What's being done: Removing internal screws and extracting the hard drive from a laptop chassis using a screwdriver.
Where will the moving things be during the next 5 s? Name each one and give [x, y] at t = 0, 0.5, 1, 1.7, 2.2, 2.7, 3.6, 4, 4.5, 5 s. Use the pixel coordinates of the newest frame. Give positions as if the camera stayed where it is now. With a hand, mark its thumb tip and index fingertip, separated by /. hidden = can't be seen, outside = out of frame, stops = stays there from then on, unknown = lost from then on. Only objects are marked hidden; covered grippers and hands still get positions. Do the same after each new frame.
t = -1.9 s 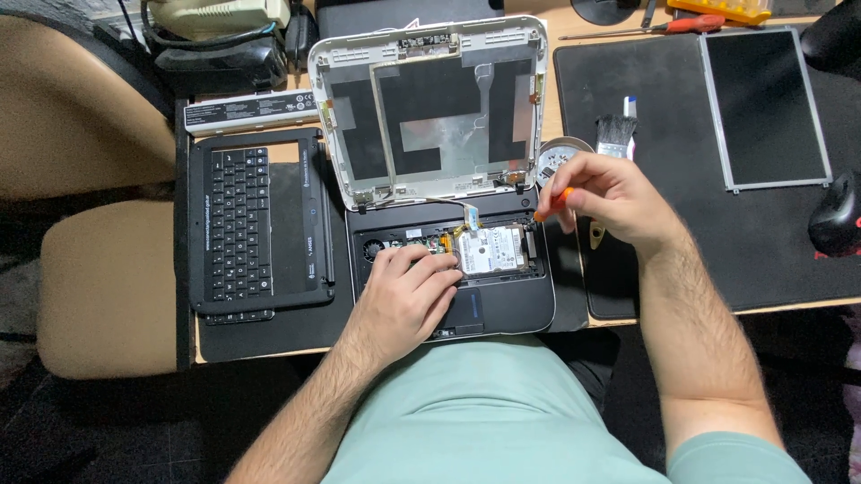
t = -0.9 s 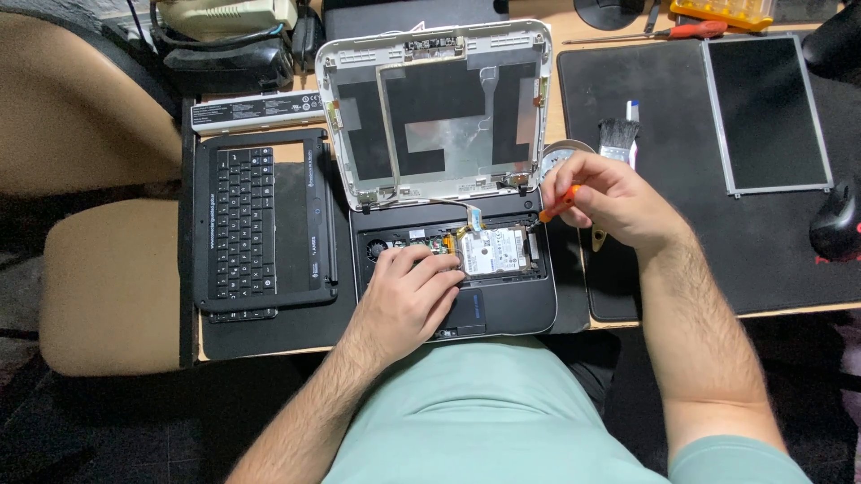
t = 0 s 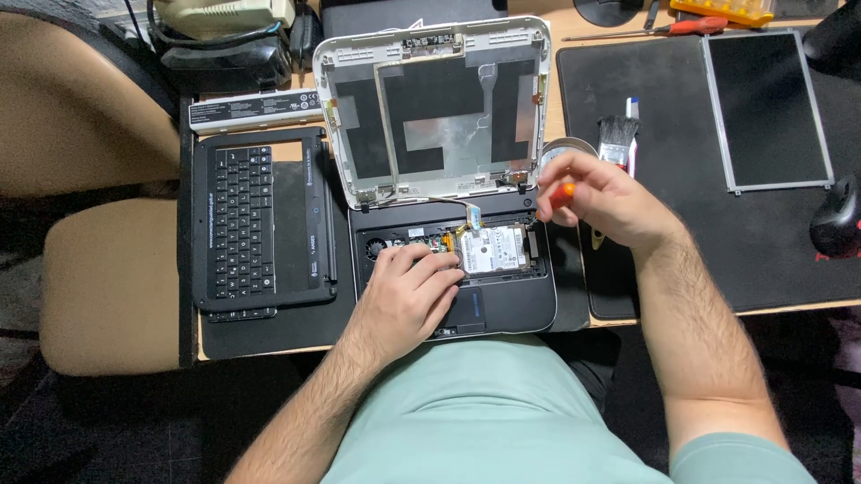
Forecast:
orange-red screwdriver: [556, 200] [550, 201] [581, 171] [620, 155] [562, 246] [560, 255] [556, 252] [558, 250] [562, 254] [555, 250]
right hand: [571, 187]/[541, 182] [559, 196]/[538, 198] [603, 140]/[574, 146] [589, 161]/[595, 160] [542, 246]/[578, 213] [544, 260]/[559, 235] [575, 242]/[552, 248] [583, 237]/[553, 243] [578, 254]/[566, 230] [569, 247]/[548, 240]

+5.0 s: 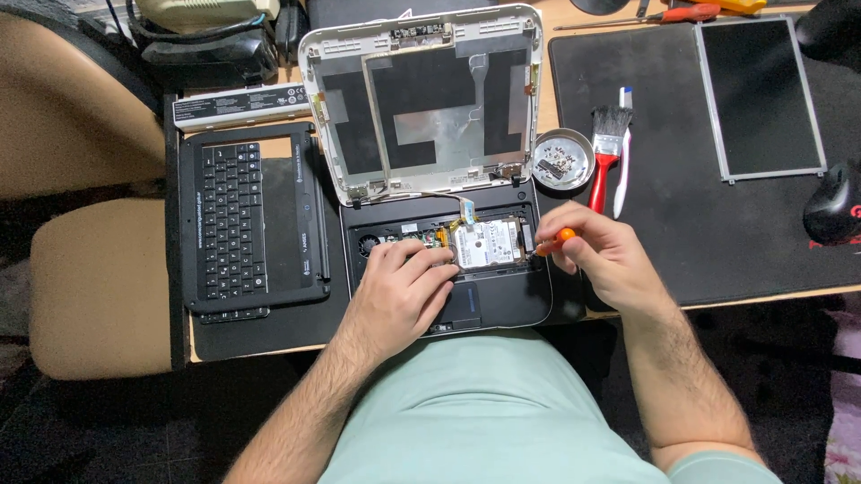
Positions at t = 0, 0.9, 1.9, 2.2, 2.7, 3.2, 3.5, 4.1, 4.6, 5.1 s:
orange-red screwdriver: [552, 243] [603, 137] [487, 254] [478, 279] [453, 278] [446, 287] [444, 278] [444, 288] [443, 278] [468, 279]
left hand: [448, 281]/[453, 273] [440, 277]/[445, 256] [429, 276]/[440, 272] [430, 275]/[440, 272] [437, 277]/[441, 274] [435, 282]/[438, 273] [442, 283]/[438, 273] [433, 280]/[439, 271] [442, 283]/[438, 274] [427, 274]/[438, 269]
right hand: [566, 239]/[544, 233] [582, 142]/[592, 134] [458, 264]/[462, 258] [466, 267]/[460, 257] [466, 270]/[454, 254] [466, 272]/[456, 252] [463, 271]/[453, 250] [470, 268]/[458, 253] [461, 273]/[454, 251] [480, 270]/[464, 252]

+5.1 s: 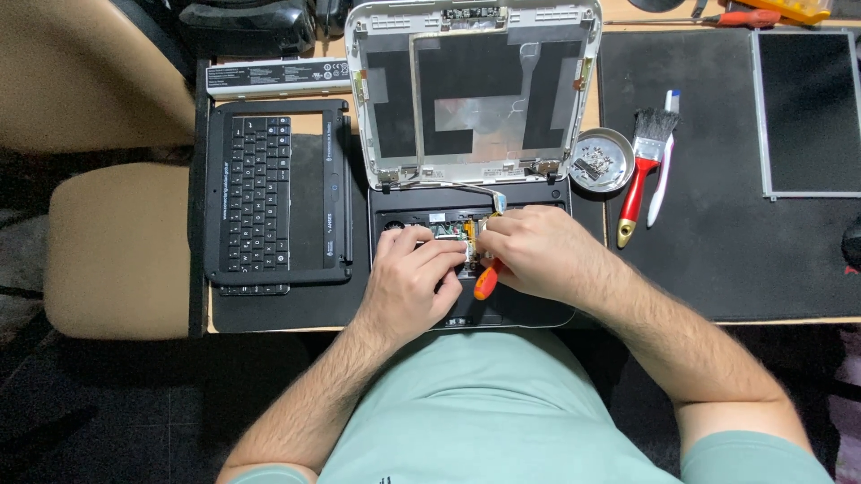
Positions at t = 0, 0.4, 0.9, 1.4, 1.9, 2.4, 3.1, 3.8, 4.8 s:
orange-red screwdriver: [488, 276] [544, 265] [525, 281] [534, 239] [505, 243] [496, 243] [482, 244] [478, 236] [613, 150]
right hand: [502, 268]/[487, 248] [514, 269]/[519, 251] [503, 282]/[505, 276] [510, 255]/[541, 219] [491, 254]/[501, 224] [472, 255]/[459, 239] [484, 236]/[463, 253] [482, 227]/[450, 244] [645, 125]/[614, 121]

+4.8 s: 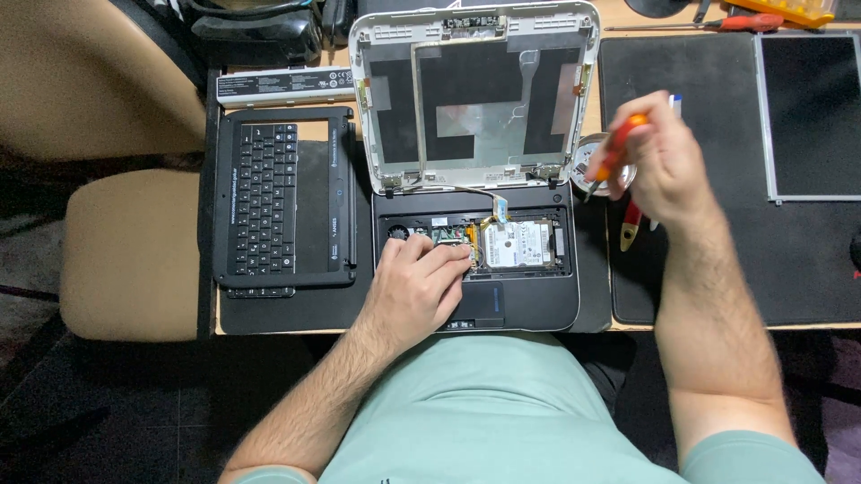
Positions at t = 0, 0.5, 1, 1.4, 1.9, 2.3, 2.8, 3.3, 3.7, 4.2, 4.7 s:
orange-red screwdriver: [612, 155] [639, 121] [639, 118] [636, 124] [589, 216] [542, 233] [530, 239] [507, 246] stops
left hand: [458, 272]/[467, 267] [470, 266]/[464, 244] [472, 266]/[460, 245] [473, 266]/[464, 244] [448, 250]/[448, 229] [454, 254]/[457, 242] stops
right hand: [643, 130]/[613, 126] [622, 123]/[639, 120] [620, 122]/[637, 123] [614, 126]/[633, 129] [584, 234]/[573, 209] [520, 238]/[520, 239] [519, 242]/[502, 231] [505, 254]/[499, 242] stops

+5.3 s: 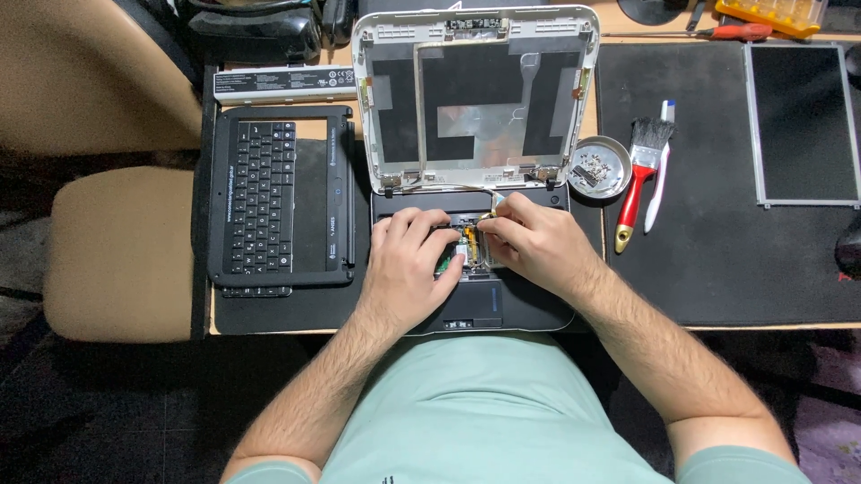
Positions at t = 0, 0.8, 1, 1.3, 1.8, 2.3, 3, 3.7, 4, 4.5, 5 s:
orange-red screwdriver: [500, 238] [507, 240] [508, 239] [503, 233] [479, 236] [481, 234] [567, 237] [564, 248] [578, 246] [589, 237] [610, 251]
hard drive with white label: [494, 247] [494, 247] [494, 247] [494, 247] [494, 247] [494, 247] [494, 247] [515, 247] [518, 249] [528, 247] [540, 263]
left hand: [459, 256]/[456, 239] [458, 254]/[456, 239] [458, 254]/[455, 239] [459, 254]/[456, 240] [448, 252]/[447, 240] [450, 252]/[449, 233] [465, 265]/[454, 225] [481, 287]/[458, 213] [481, 289]/[457, 214] [481, 288]/[457, 214] [490, 305]/[472, 228]
right hand: [493, 233]/[488, 227] [494, 234]/[489, 226] [492, 236]/[490, 226] [494, 238]/[489, 223] [481, 242]/[478, 230] [470, 242]/[478, 226] [541, 245]/[563, 246] [551, 240]/[563, 248] [561, 227]/[562, 245] [546, 232]/[551, 202] [559, 249]/[564, 201]

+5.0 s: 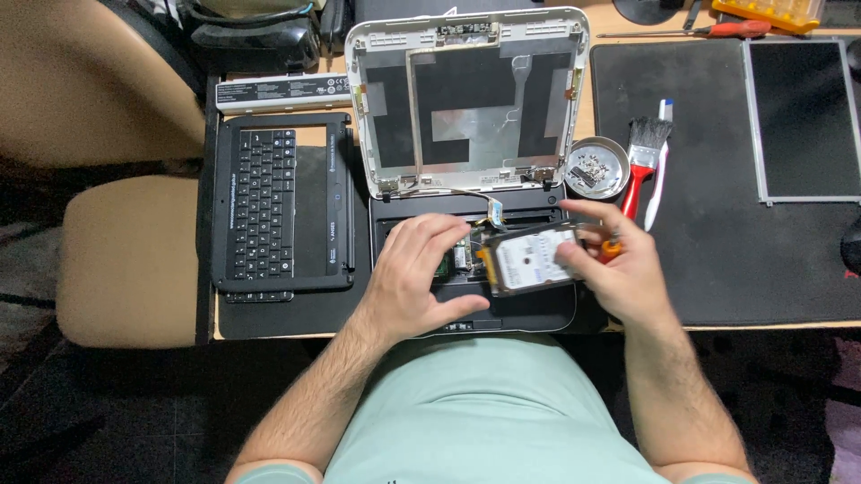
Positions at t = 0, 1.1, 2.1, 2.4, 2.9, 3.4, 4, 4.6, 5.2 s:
orange-red screwdriver: [609, 249] [553, 253] [548, 257] [547, 259] [538, 244] [521, 240] [523, 239] [530, 239] [530, 239]
hard drive with white label: [533, 259] [297, 226] stops
small wireless card: [461, 257] [461, 257] [461, 257] [461, 257] [461, 257] [461, 257] [464, 255] [375, 229] hidden
left hand: [490, 304]/[471, 229] [322, 243]/[259, 195] [355, 239]/[299, 198] [354, 236]/[307, 208] [440, 266]/[435, 258] [465, 267]/[460, 243] [472, 265]/[463, 244] [391, 238]/[380, 214] [315, 249]/[313, 228]
right hand: [558, 247]/[562, 200] [510, 263]/[506, 240] [506, 261]/[501, 250] [505, 262]/[500, 250] [517, 248]/[507, 239] [508, 241]/[489, 236] [509, 240]/[493, 239] [514, 241]/[499, 241] [517, 244]/[499, 240]

